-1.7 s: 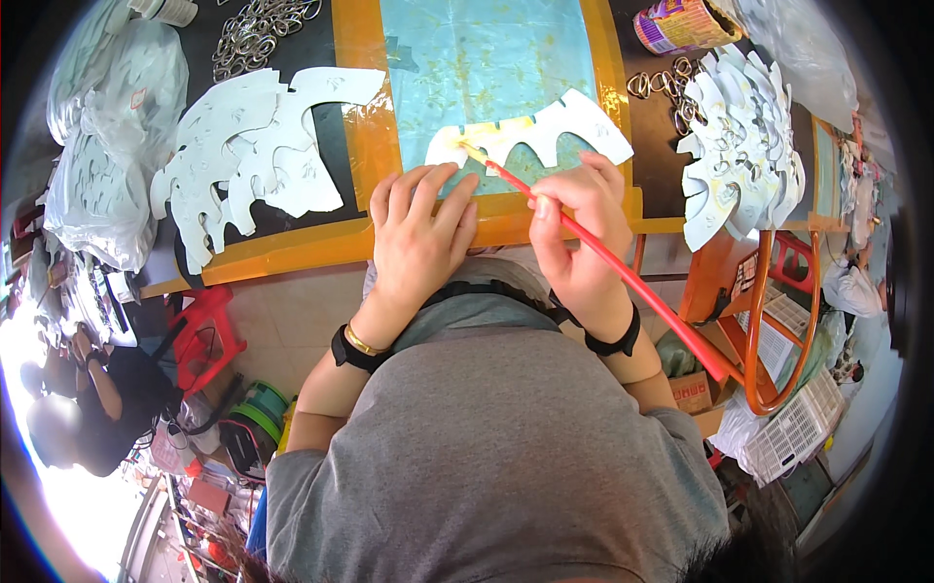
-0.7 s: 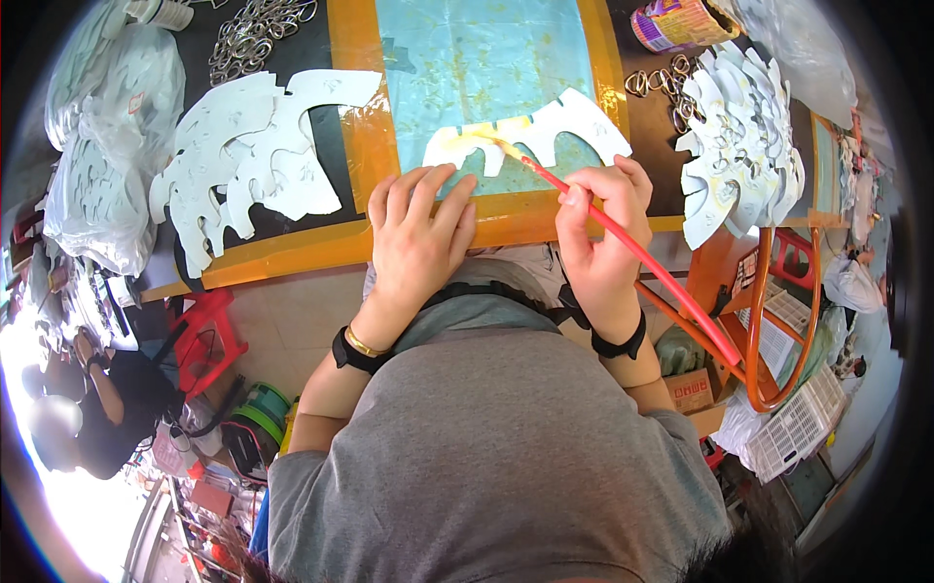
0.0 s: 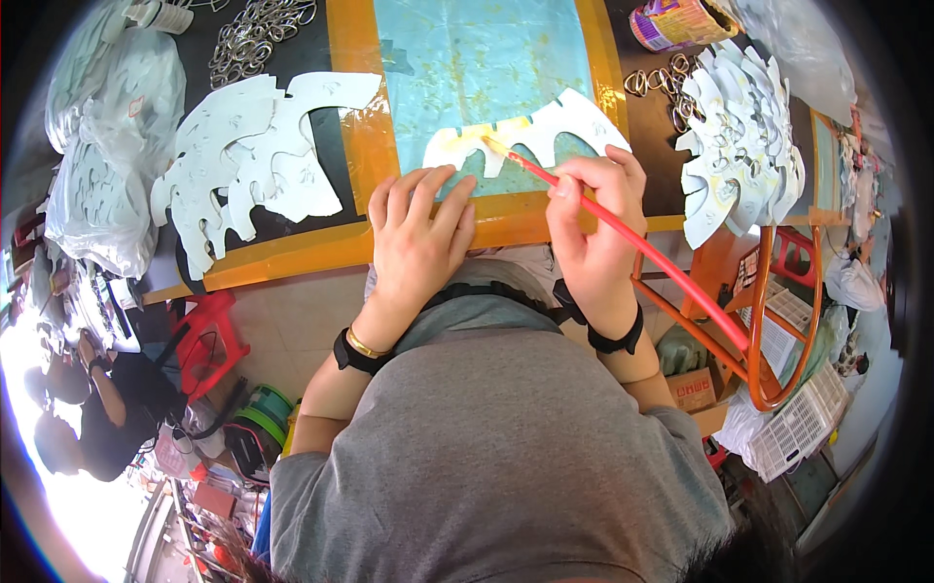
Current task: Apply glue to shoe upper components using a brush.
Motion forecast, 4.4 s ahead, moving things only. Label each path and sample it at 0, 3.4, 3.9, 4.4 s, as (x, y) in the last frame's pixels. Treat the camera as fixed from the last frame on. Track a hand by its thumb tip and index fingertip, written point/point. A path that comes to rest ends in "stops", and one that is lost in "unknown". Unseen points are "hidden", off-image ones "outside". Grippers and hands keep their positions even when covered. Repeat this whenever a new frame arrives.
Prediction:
long red-handled glue brush: (620, 229) (668, 214) (673, 217) (677, 210)
right hand: (558, 180)/(559, 177) (608, 178)/(617, 175) (611, 181)/(617, 176) (620, 173)/(625, 164)

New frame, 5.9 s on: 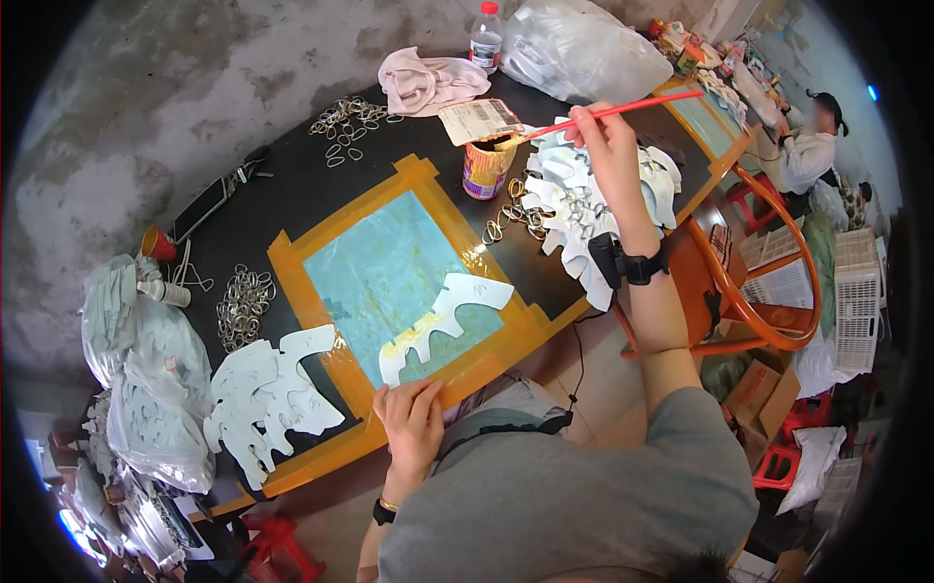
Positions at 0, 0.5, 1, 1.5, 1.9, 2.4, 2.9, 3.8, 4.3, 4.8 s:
long red-handled glue brush: (598, 115) (591, 159) (603, 180) (609, 192) (586, 184) (565, 285) (547, 316) (539, 309) (541, 312) (536, 306)
left hand: (432, 399)/(436, 387) (436, 396)/(443, 385) (437, 396)/(442, 385) (435, 394)/(440, 383) (443, 396)/(445, 382) (474, 360)/(475, 337) (473, 362)/(470, 340) unknown
right hand: (575, 113)/(570, 122) (598, 153)/(586, 151) (589, 177)/(583, 164) (579, 182)/(577, 173) (570, 173)/(562, 160) (548, 282)/(540, 279) (508, 315)/(505, 311) (499, 310)/(494, 307) stops

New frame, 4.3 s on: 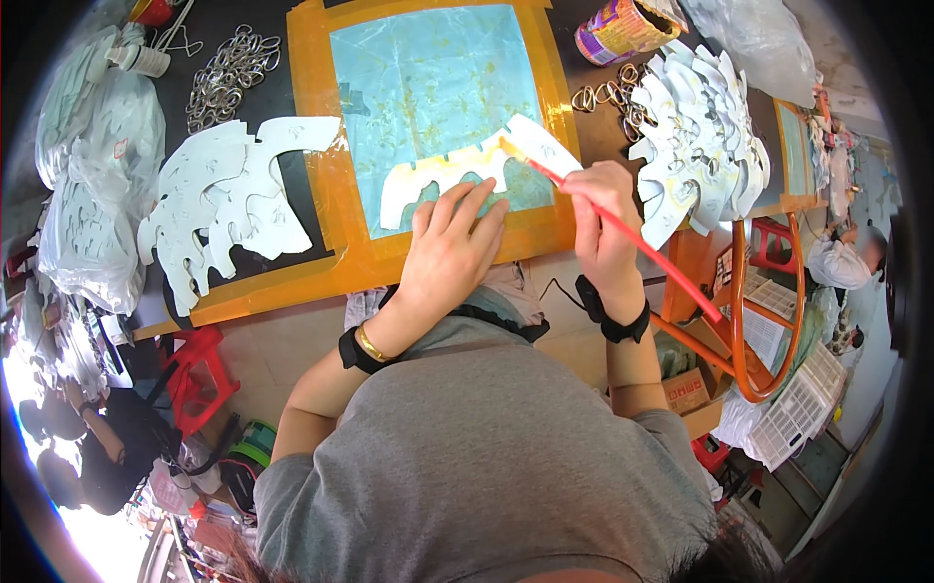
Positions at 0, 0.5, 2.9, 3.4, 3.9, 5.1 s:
long red-handled glue brush: (614, 222) (612, 212) (622, 217) (624, 203) (635, 198) (626, 203)
right hand: (572, 191)/(575, 187) (569, 186)/(569, 184) (582, 179)/(576, 182) stops

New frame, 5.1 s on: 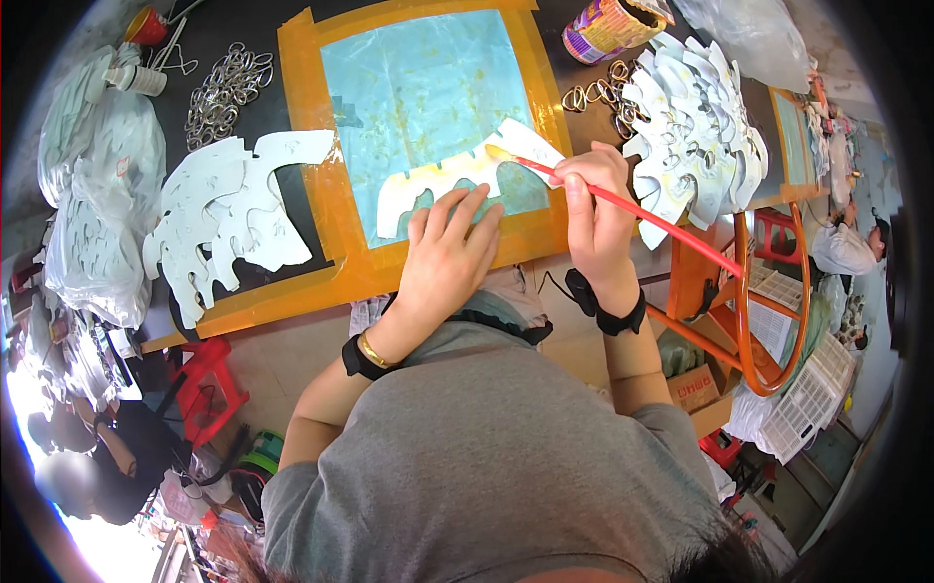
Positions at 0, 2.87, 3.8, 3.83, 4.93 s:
long red-handled glue brush: (619, 201) (628, 185) (743, 23) (729, 14) (751, 136)
left hand: (488, 235)/(495, 209) (489, 238)/(496, 212) (494, 213)/(495, 200) (495, 213)/(494, 201) (486, 250)/(485, 246)
right hand: (573, 173)/(566, 177) (578, 162)/(569, 163) (708, 10)/(704, 11) (695, 6)/(694, 7) (731, 111)/(719, 101)

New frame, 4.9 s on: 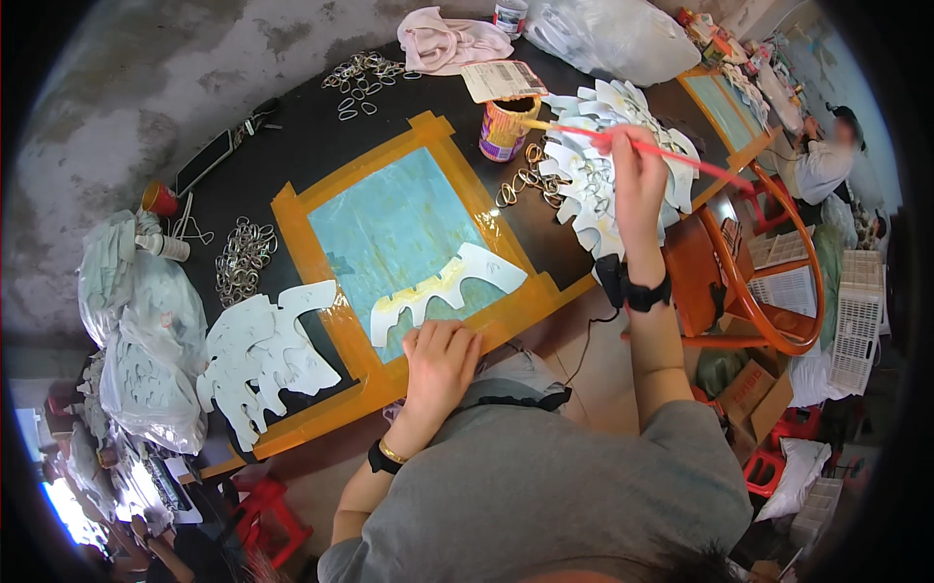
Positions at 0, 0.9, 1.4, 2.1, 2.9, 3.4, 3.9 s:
long red-handled glue brush: (642, 146) (575, 261) (569, 263) (565, 259) (561, 245) (569, 243) (562, 249)
left hand: (476, 341)/(473, 337) (502, 321)/(496, 294) stops
right hand: (616, 137)/(604, 135) (538, 258)/(530, 259) (527, 259)/(523, 262) (522, 260)/(518, 261) (522, 244)/(517, 249) stops

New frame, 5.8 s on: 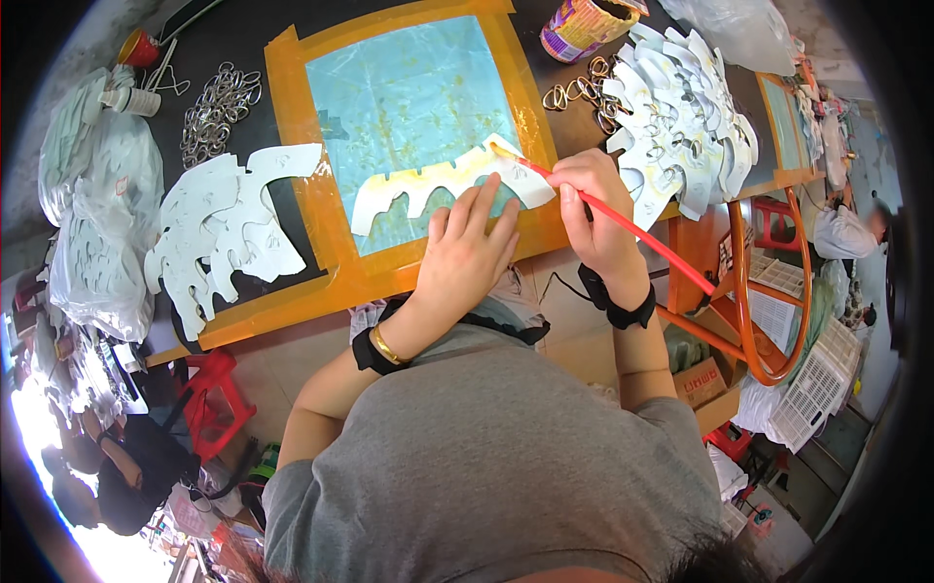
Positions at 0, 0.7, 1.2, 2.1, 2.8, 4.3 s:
long red-handled glue brush: (607, 210) (616, 214) (621, 212) (636, 198) (627, 194) (505, 229)
right hand: (562, 183)/(558, 179) (567, 188)/(564, 186) (569, 184)/(566, 186) (589, 175)/(583, 177) (572, 178)/(565, 182) (450, 216)/(441, 213)

